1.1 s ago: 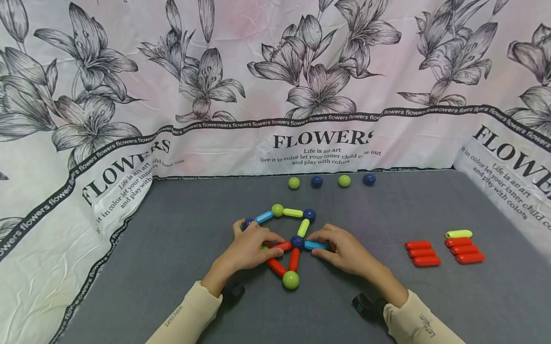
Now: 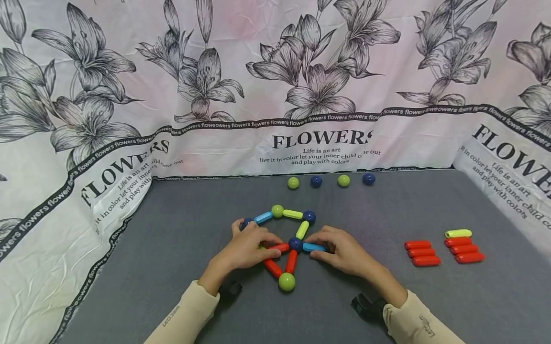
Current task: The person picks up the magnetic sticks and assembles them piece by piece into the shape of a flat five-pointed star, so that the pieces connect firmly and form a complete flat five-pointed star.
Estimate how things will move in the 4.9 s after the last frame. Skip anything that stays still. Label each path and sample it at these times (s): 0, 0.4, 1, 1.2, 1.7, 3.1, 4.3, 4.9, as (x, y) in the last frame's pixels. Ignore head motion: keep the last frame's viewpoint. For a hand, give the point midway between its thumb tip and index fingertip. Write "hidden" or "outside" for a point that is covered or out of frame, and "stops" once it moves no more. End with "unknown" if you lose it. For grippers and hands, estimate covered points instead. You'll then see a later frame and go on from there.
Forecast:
light blue magnetic stick: (313, 247) (313, 248) (311, 248) (311, 248) (311, 250) (311, 250) (311, 250) (303, 252)
red magnetic stick: (418, 245) (418, 245) (418, 245) (418, 245) (418, 245) (358, 234) (320, 231) (314, 233)
left hand: (287, 249) (286, 250) (285, 250) (284, 250) (284, 249) (282, 249) (282, 250) (275, 250)
right hand: (312, 249) (311, 249) (311, 249) (314, 247) (356, 230) (357, 234) (320, 233) (330, 235)

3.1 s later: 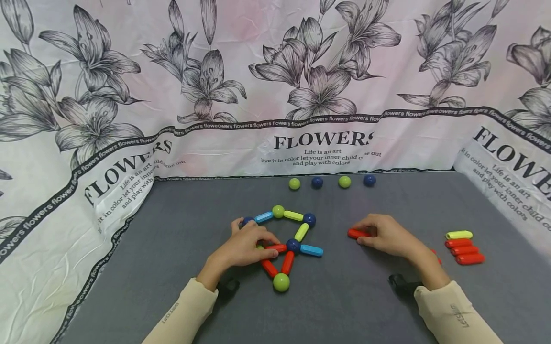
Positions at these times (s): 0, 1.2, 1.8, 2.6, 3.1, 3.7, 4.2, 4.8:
red magnetic stick: (359, 234) (321, 232) (316, 233) stops
dark blue magnetic ball: (369, 180) (369, 180) (369, 180) (369, 180) (369, 180) (369, 180) (369, 181) (357, 197)
right hand: (358, 234) (321, 234) (331, 236) (346, 232) (353, 228) (366, 190) (369, 179) (355, 196)

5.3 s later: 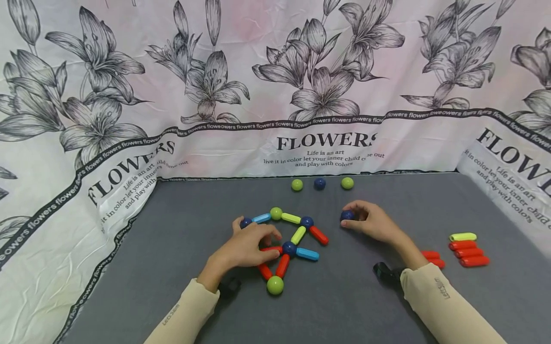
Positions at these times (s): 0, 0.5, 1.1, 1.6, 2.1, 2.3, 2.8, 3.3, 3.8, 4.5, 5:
light blue magnetic stick: (307, 254) (308, 256) (302, 262) (302, 261) (302, 259) (302, 259) (304, 255) (289, 257) (274, 260) hidden hidden
red magnetic stick: (319, 235) (319, 235) (313, 242) (313, 243) (311, 244) (311, 243) (310, 239) (307, 252) (291, 270) stops
dark blue magnetic ball: (347, 217) (339, 245) (328, 254) (325, 256) (322, 259) (322, 259) (323, 254) (303, 271) (273, 282) stops
left hand: (285, 246) (305, 253) (303, 263) (302, 262) (302, 260) (303, 260) (297, 253) (285, 244) (282, 244) (296, 252) (295, 252)
right hand: (346, 217) (337, 242) (324, 251) (323, 253) (320, 256) (319, 256) (321, 254) (317, 265) (316, 255) (320, 253) (359, 242)

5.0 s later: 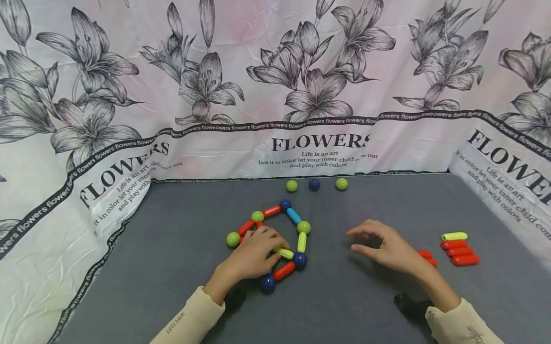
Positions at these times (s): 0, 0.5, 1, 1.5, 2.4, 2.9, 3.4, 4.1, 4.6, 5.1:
red magnetic stick: (422, 255) (417, 253) (413, 251) (376, 243) (318, 253) (316, 254) (315, 255) (310, 256) stops
red magnetic stick: (430, 263) (430, 263) (430, 263) (430, 263) (430, 263) (430, 263) (430, 263) (430, 263) (418, 264) (410, 265)
right hand: (353, 242) (400, 246) (404, 251) (370, 244) (315, 254) (314, 255) (312, 255) (326, 247) (390, 251) (408, 265)

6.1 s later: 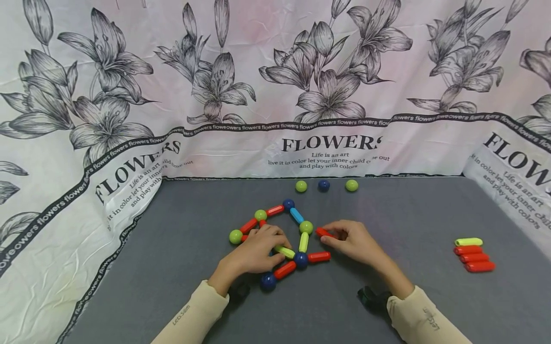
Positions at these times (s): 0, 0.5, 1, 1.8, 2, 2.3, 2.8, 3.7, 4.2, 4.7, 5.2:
red magnetic stick: (326, 234) (321, 235) (320, 236) (318, 235) stops
green magnetic ball: (351, 185) (351, 185) (351, 185) (351, 185) (351, 185) (351, 185) (351, 190) (340, 227) (335, 238) (333, 240) (332, 242)
right hand: (325, 236) (321, 235) (320, 236) (344, 213) (354, 204) (360, 190) (350, 187) (339, 226) (334, 239) (330, 241) (327, 244)

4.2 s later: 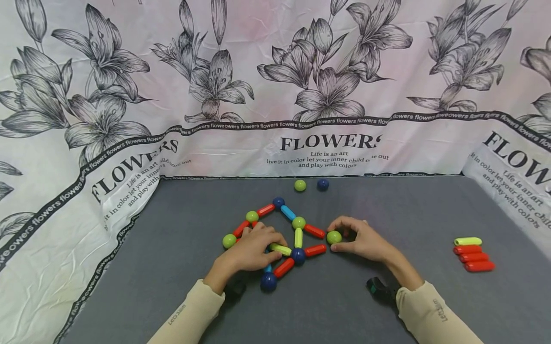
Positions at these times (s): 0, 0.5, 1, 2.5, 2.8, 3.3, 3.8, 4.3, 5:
magnetic stick and ball assembly: (274, 234) (275, 235) (275, 235) (282, 237) (286, 240) (283, 242) stops
light blue magnetic stick: (268, 266) (268, 266) hidden hidden (255, 241) (256, 238) hidden hidden hidden
dark blue magnetic ball: (269, 282) (269, 282) (267, 284) hidden (241, 253) (237, 254) stops
red magnetic stick: (315, 250) (315, 250) (315, 252) (300, 269) (293, 275) (289, 279) stops
red magnetic stick: (314, 231) (314, 231) (314, 233) (313, 257) (311, 266) (307, 270) stops
green magnetic ball: (334, 238) (332, 239) (331, 241) (320, 276) (311, 287) (307, 291) (302, 291) stops
left hand: (289, 252) (290, 253) (303, 250) (300, 268) (293, 271) (291, 262) stops
right hand: (333, 239) (329, 241) (326, 244) (318, 237) (317, 244) (319, 241) (323, 236) (364, 224) (458, 233)

